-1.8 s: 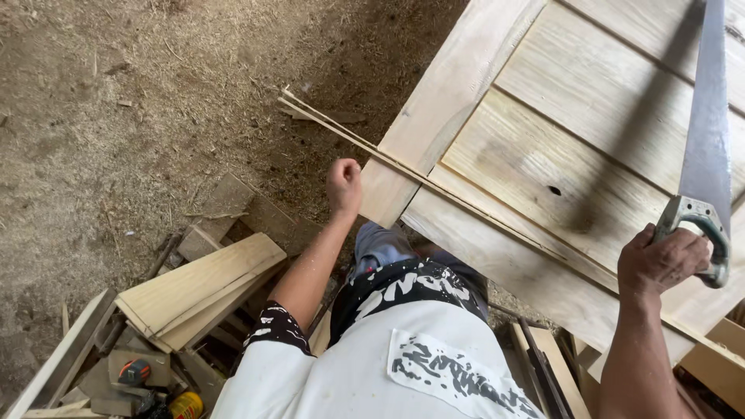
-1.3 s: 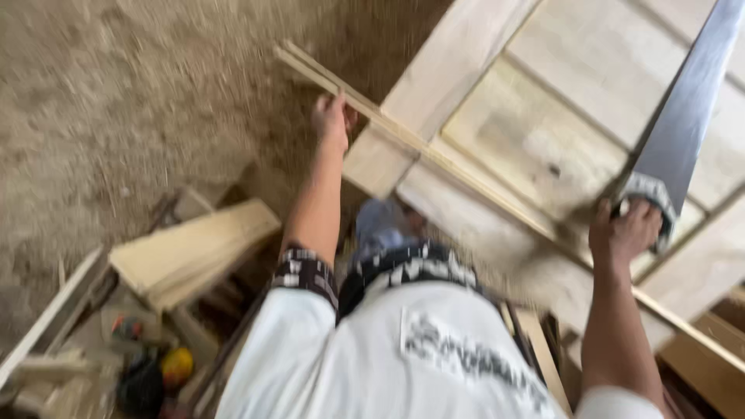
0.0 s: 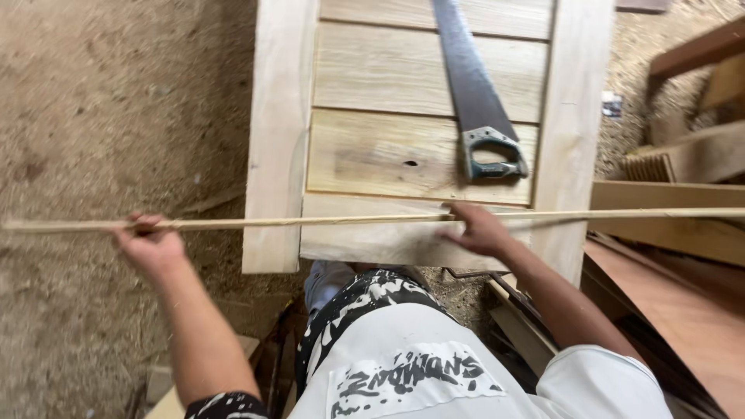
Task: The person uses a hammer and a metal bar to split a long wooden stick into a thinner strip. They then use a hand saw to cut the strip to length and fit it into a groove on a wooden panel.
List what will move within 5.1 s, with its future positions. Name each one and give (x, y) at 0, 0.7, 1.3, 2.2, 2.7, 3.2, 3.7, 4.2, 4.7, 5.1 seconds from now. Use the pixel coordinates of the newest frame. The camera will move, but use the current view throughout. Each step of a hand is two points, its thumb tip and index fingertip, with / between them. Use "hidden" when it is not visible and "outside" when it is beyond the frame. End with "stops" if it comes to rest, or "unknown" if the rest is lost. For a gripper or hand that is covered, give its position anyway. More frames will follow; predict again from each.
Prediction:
hand saw with green-grey handle: (474, 87) (474, 87) (464, 96) outside (690, 337) (675, 299) (674, 299) (671, 304) (653, 288) (651, 290)
long thin split wooden strips: (372, 218) hidden hidden (373, 178) (379, 192) (392, 192) (417, 195) (436, 202) (432, 198) (433, 194)
left hand: (105, 232)/(125, 225) outside (142, 155)/(144, 163) (530, 221)/(524, 217) (567, 235)/(575, 230) (587, 229)/(584, 230) stops

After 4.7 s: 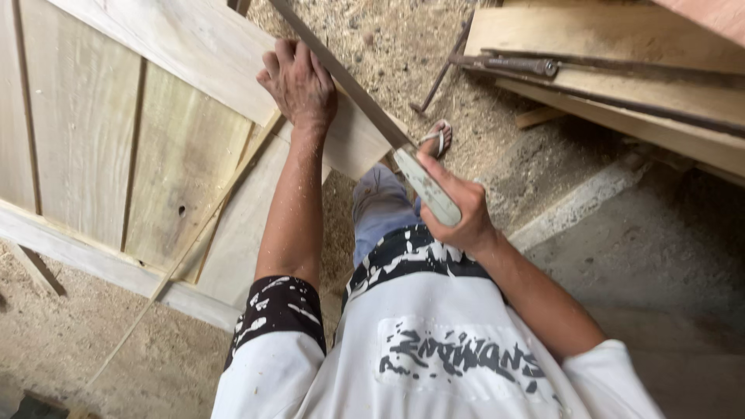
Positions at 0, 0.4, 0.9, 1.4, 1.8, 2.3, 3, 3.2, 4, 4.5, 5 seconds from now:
hand saw with green-grey handle: (361, 99) (365, 103) (372, 105) (372, 107) (392, 124) (411, 58) (88, 71) (115, 79) (186, 168) hidden hidden
long thin split wooden strips: (200, 230) (197, 222) (194, 218) (191, 216) (185, 211) (151, 249) (157, 272) (164, 284) (125, 329) (111, 312) (40, 278)
left hand: (318, 53)/(316, 52) (316, 46)/(313, 50) (317, 48)/(314, 50) (318, 55)/(316, 56) (322, 47)/(321, 51) (311, 78)/(303, 70) (229, 211)/(220, 206) (236, 227)/(227, 221) (202, 303)/(201, 298) (136, 318)/(137, 319) (43, 258)/(47, 262)
right hand: (435, 208)/(432, 162) (445, 214)/(443, 170) (453, 219)/(452, 174) (457, 226)/(456, 180) (455, 212)/(460, 167) (490, 195)/(502, 128) (186, 67)/(115, 47) (189, 72)/(132, 65) (318, 296)/(317, 288) (286, 358)/(287, 353) (224, 328)/(220, 324)

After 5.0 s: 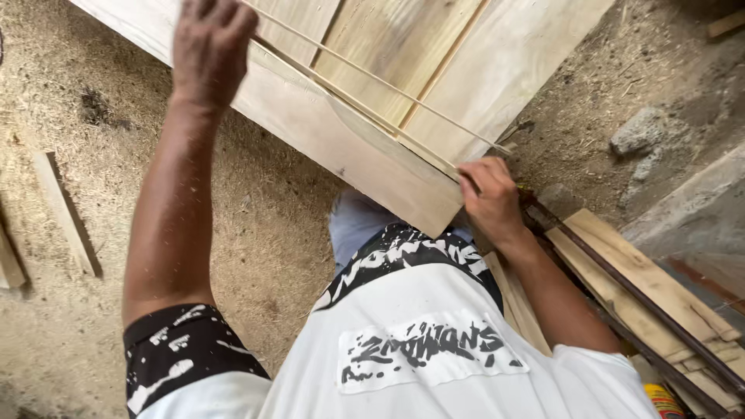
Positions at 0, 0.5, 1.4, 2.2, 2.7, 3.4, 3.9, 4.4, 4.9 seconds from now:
long thin split wooden strips: (250, 29) outside outside outside outside outside outside stops
left hand: (243, 24)/(245, 34) outside (190, 4)/outside (198, 18)/(181, 16) (196, 14)/(183, 4) (197, 10)/(187, 1) (187, 8)/outside (197, 3)/outside (197, 7)/(181, 1)
right hand: (461, 177)/(460, 167) (377, 130)/(369, 123) (372, 130)/(386, 137) (374, 125)/(384, 135) (380, 125)/(385, 135) (378, 129)/(387, 143) (372, 127)/(377, 133) stops

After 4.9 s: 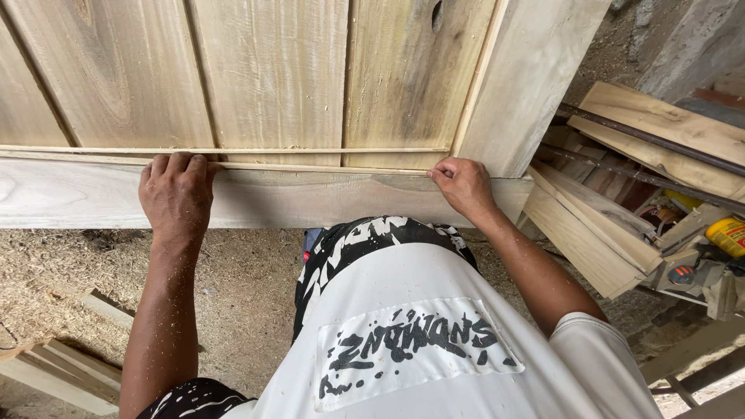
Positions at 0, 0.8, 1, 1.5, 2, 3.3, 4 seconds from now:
long thin split wooden strips: (157, 156) (151, 160) (152, 160) (146, 171) (123, 177) (98, 164) (98, 164)
left hand: (220, 165)/(203, 167) (213, 159)/(200, 179) (214, 160)/(200, 178) (219, 160)/(202, 171) (209, 152)/(208, 154) (272, 155)/(273, 150) (315, 160)/(309, 162)
right hand: (430, 172)/(435, 175) (431, 171)/(436, 174) (431, 172)/(436, 173) (441, 171)/(438, 173) (451, 164)/(442, 161) (496, 139)/(501, 143) (496, 140)/(501, 144)

